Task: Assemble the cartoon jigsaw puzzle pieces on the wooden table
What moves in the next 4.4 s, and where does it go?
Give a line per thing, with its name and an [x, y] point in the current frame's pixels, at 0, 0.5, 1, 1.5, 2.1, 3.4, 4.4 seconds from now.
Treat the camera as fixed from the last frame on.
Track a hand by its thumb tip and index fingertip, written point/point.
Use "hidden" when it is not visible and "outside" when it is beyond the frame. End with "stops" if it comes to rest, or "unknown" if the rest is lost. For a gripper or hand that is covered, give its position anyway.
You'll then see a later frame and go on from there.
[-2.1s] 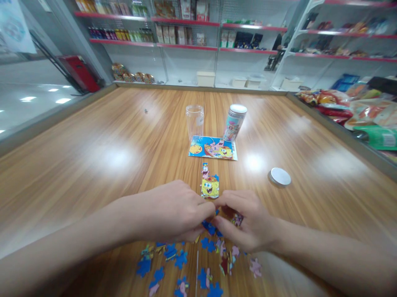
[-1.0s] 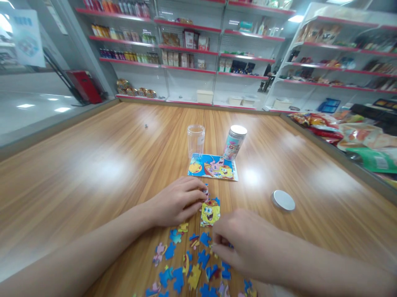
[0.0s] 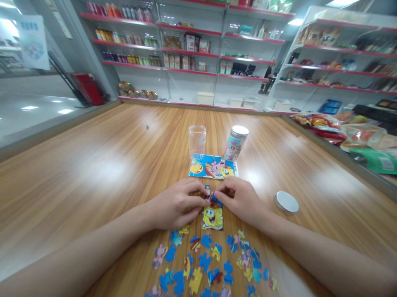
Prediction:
right hand: [217, 192]/[219, 198] [216, 193]/[219, 198] [217, 195]/[215, 197] [217, 194]/[213, 196] [222, 195]/[217, 199] stops

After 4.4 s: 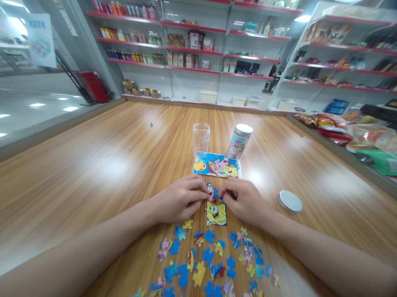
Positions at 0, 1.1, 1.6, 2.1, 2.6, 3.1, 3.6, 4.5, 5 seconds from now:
pink patterned puzzle piece: [164, 248] [165, 249] [171, 228] [175, 213] hidden hidden hidden hidden hidden
left hand: [202, 200]/[215, 202] [162, 244]/[158, 247] [163, 233]/[159, 233] [172, 211]/[161, 210] [194, 209]/[190, 210] [205, 212]/[217, 200] [204, 209]/[216, 200] stops
right hand: [227, 194]/[222, 199] [228, 194]/[221, 198] [228, 195]/[222, 199] [227, 195]/[222, 199] [228, 194]/[222, 198] [226, 193]/[221, 198] [227, 197]/[221, 200] [245, 244]/[249, 222] [244, 245]/[248, 225]

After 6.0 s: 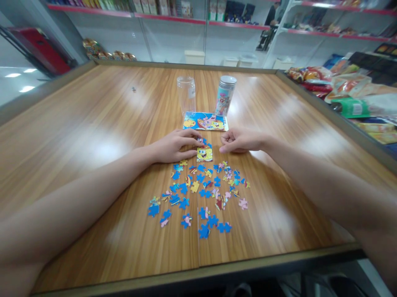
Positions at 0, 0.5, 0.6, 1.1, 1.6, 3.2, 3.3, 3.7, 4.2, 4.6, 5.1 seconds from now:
left hand: [196, 153]/[206, 147] [195, 153]/[204, 147] [194, 153]/[203, 146] [195, 153]/[204, 146] [195, 153]/[205, 146] [167, 114]/[166, 125] [159, 109]/[155, 122] [165, 113]/[165, 115] [170, 135]/[182, 110] [171, 135]/[186, 111] [178, 143]/[190, 125]
right hand: [220, 153]/[232, 147] [234, 157]/[247, 157] [232, 157]/[245, 157] [235, 158]/[247, 157] [235, 158]/[248, 158] [253, 158]/[268, 172] [254, 156]/[270, 168] [251, 144]/[263, 157] [219, 128]/[232, 138] stops

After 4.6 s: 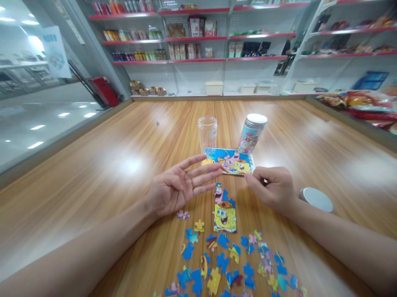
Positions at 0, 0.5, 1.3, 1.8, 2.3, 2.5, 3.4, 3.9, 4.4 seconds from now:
left hand: [186, 190]/[206, 159] [194, 193]/[209, 171] [198, 191]/[212, 175] [191, 196]/[211, 176] [197, 195]/[211, 179] [197, 195]/[211, 179] [195, 195]/[209, 179] [195, 196]/[212, 180] [198, 195]/[212, 180]

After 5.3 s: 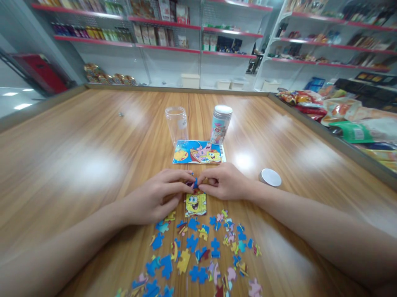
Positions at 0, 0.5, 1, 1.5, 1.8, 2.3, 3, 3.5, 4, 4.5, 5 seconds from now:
left hand: [179, 198]/[198, 195] [179, 196]/[198, 194] [183, 224]/[189, 219] [184, 239]/[185, 219] [184, 228]/[185, 219] [172, 213]/[180, 226] [185, 206]/[193, 204] [182, 194]/[193, 197] stops
right hand: [203, 186]/[201, 187] [203, 187]/[202, 188] [205, 186]/[203, 186] [203, 186]/[203, 186] [204, 186]/[202, 186] [204, 186]/[203, 186] [203, 186]/[202, 186] [211, 271]/[223, 250] [248, 226]/[254, 209] [242, 235]/[239, 199] [228, 240]/[236, 201]

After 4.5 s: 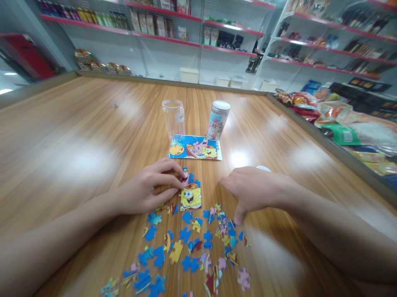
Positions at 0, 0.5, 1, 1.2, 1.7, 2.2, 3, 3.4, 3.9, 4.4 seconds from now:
right hand: [234, 228]/[232, 194] [220, 232]/[229, 196] [217, 224]/[229, 194] [212, 215]/[227, 191] [209, 208]/[227, 187] [225, 222]/[226, 191] [222, 264]/[220, 272] [224, 272]/[221, 288] unknown

